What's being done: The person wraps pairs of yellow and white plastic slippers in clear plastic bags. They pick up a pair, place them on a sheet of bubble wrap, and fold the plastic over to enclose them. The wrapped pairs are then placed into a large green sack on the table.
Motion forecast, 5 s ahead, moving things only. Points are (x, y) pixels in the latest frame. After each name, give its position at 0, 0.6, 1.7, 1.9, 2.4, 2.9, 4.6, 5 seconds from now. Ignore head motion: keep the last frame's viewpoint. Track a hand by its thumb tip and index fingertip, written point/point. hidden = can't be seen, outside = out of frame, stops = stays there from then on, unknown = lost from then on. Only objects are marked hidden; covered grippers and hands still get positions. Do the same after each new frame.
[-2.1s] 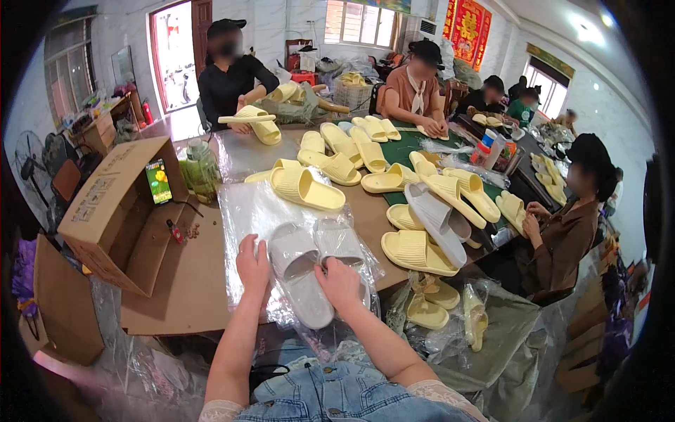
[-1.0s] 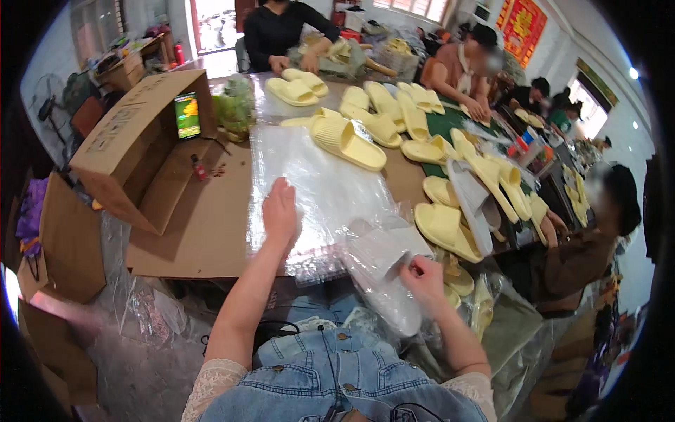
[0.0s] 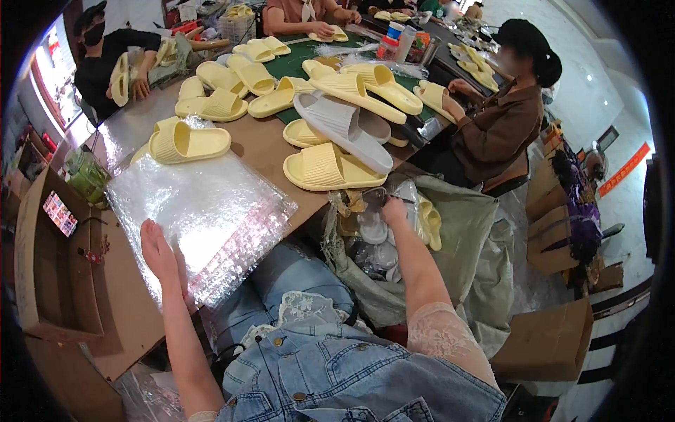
bagged pair of white slippers: (380, 234) (383, 221) stops
pair of yellow slippers: (369, 90) (369, 90) (261, 130) (211, 189) (224, 209) (223, 210) (292, 229) (270, 261)
left hand: (155, 228)/(149, 220) (161, 227)/(153, 220) (163, 230)/(152, 222) (161, 228)/(151, 220) (164, 230)/(153, 220) (165, 232)/(153, 222) (203, 237)/(201, 221) (195, 228)/(193, 226)
right hand: (381, 204)/(385, 200) (403, 173)/(408, 169) (269, 122)/(279, 113) (210, 187)/(223, 177) (209, 205)/(223, 199) (207, 204)/(223, 199) (303, 229)/(302, 215) (282, 255)/(282, 242)

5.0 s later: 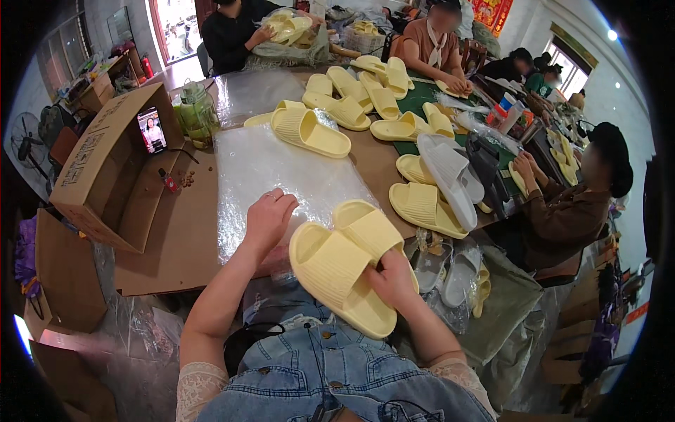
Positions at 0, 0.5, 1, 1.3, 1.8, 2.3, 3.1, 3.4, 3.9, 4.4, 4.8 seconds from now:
pair of yellow slippers: (350, 264) (335, 252) (299, 199) (319, 179) (315, 186) (317, 187) (316, 188) (318, 187) stops
clear plastic bag: (290, 211) (298, 209) (303, 215) (321, 198) (320, 208) (321, 209) (320, 211) (321, 208) (322, 211) stops
left hand: (295, 206)/(293, 203) (315, 223)/(316, 219) (333, 276)/(346, 268) (326, 273)/(334, 261) (290, 210)/(287, 185) (284, 208)/(284, 189) (284, 208)/(284, 188) (288, 208)/(288, 189) (291, 208)/(290, 188) (284, 204)/(283, 190) (165, 176)/(164, 169)
right hand: (364, 263)/(368, 252) (327, 244)/(340, 244) (299, 202)/(316, 207) (317, 178)/(320, 179) (309, 181)/(321, 183) (311, 180)/(324, 183) (311, 182)/(323, 181) (315, 184)/(327, 184) (316, 183)/(331, 181) (317, 182)/(331, 180) (320, 188)/(334, 191)

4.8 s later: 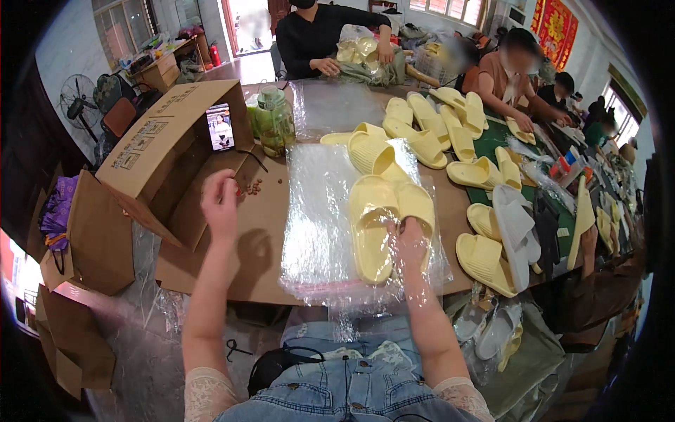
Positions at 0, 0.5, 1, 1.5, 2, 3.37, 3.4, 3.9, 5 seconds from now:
left hand: (230, 182)/(230, 174) (214, 133)/(197, 131) (218, 140)/(213, 133) (212, 126)/(210, 132) (200, 133)/(194, 135) (360, 231)/(354, 205) stops

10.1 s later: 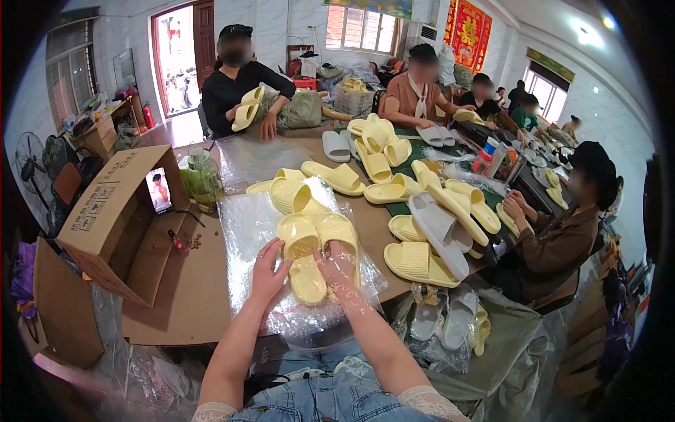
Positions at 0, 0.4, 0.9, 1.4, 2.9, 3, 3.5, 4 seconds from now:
pair of yellow slippers: (317, 254) (317, 254) (319, 255) (318, 253) (315, 252) (313, 252) (315, 255) (341, 291)
clear plastic bag: (321, 272) (320, 272) (322, 272) (320, 271) (316, 267) (316, 268) (317, 266) (343, 300)
left hand: (290, 262)/(282, 242) (288, 262)/(282, 242) (290, 262)/(283, 242) (291, 262)/(283, 242) (272, 253)/(265, 241) (272, 252)/(267, 242) (267, 252)/(258, 240) (267, 251)/(255, 237)
right hand: (315, 251)/(328, 249) (315, 251)/(327, 250) (316, 250)/(327, 248) (316, 249)/(328, 247) (315, 250)/(327, 250) (312, 250)/(328, 247) (314, 252)/(326, 254) (343, 294)/(353, 293)

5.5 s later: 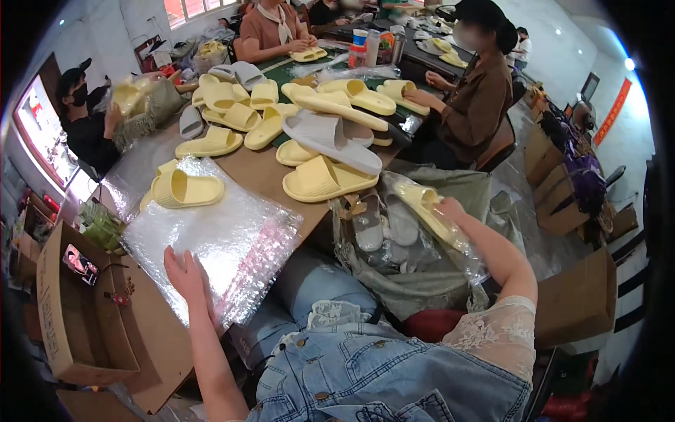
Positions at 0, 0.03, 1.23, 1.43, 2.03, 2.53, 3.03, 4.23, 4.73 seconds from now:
pair of yellow slippers: (430, 211) (428, 212) hidden hidden (419, 225) stops
clear plastic bag: (436, 222) (432, 222) hidden hidden (419, 232) stops
pair of yellow slippers: hidden hidden (336, 111) (338, 100) (208, 222) (223, 228) (224, 231) (227, 227) (249, 235)
left hand: (184, 256)/(166, 251) (184, 256)/(167, 250) (196, 258)/(178, 249) (196, 257)/(178, 250) (195, 257)/(177, 249) (194, 255)/(180, 248) (215, 255)/(188, 240) (210, 254)/(189, 241) (206, 251)/(197, 245)
right hand: (427, 209)/(433, 210) (431, 206)/(437, 209) (343, 105)/(347, 99) (349, 97)/(356, 96) (223, 199)/(232, 193) (226, 220)/(239, 217) (225, 221)/(239, 219) (220, 232)/(236, 218) (245, 232)/(262, 231)

